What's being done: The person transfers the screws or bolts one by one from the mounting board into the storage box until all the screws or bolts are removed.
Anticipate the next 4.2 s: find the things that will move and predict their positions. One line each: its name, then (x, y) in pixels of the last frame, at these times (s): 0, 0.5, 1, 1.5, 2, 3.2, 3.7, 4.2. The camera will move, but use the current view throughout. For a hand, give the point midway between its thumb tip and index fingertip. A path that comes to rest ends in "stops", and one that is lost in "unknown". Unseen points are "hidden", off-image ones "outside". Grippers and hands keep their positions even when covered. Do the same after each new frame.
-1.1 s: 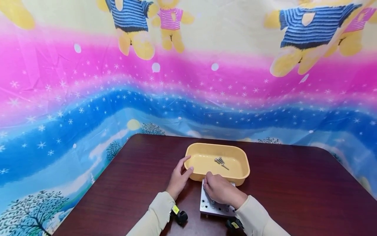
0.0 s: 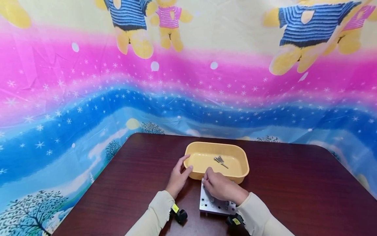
small metal bolt: hidden (214, 164) (224, 165) (223, 168) (223, 167) (225, 163) stops
right hand: (206, 182) (217, 165) (228, 162) (225, 166) stops

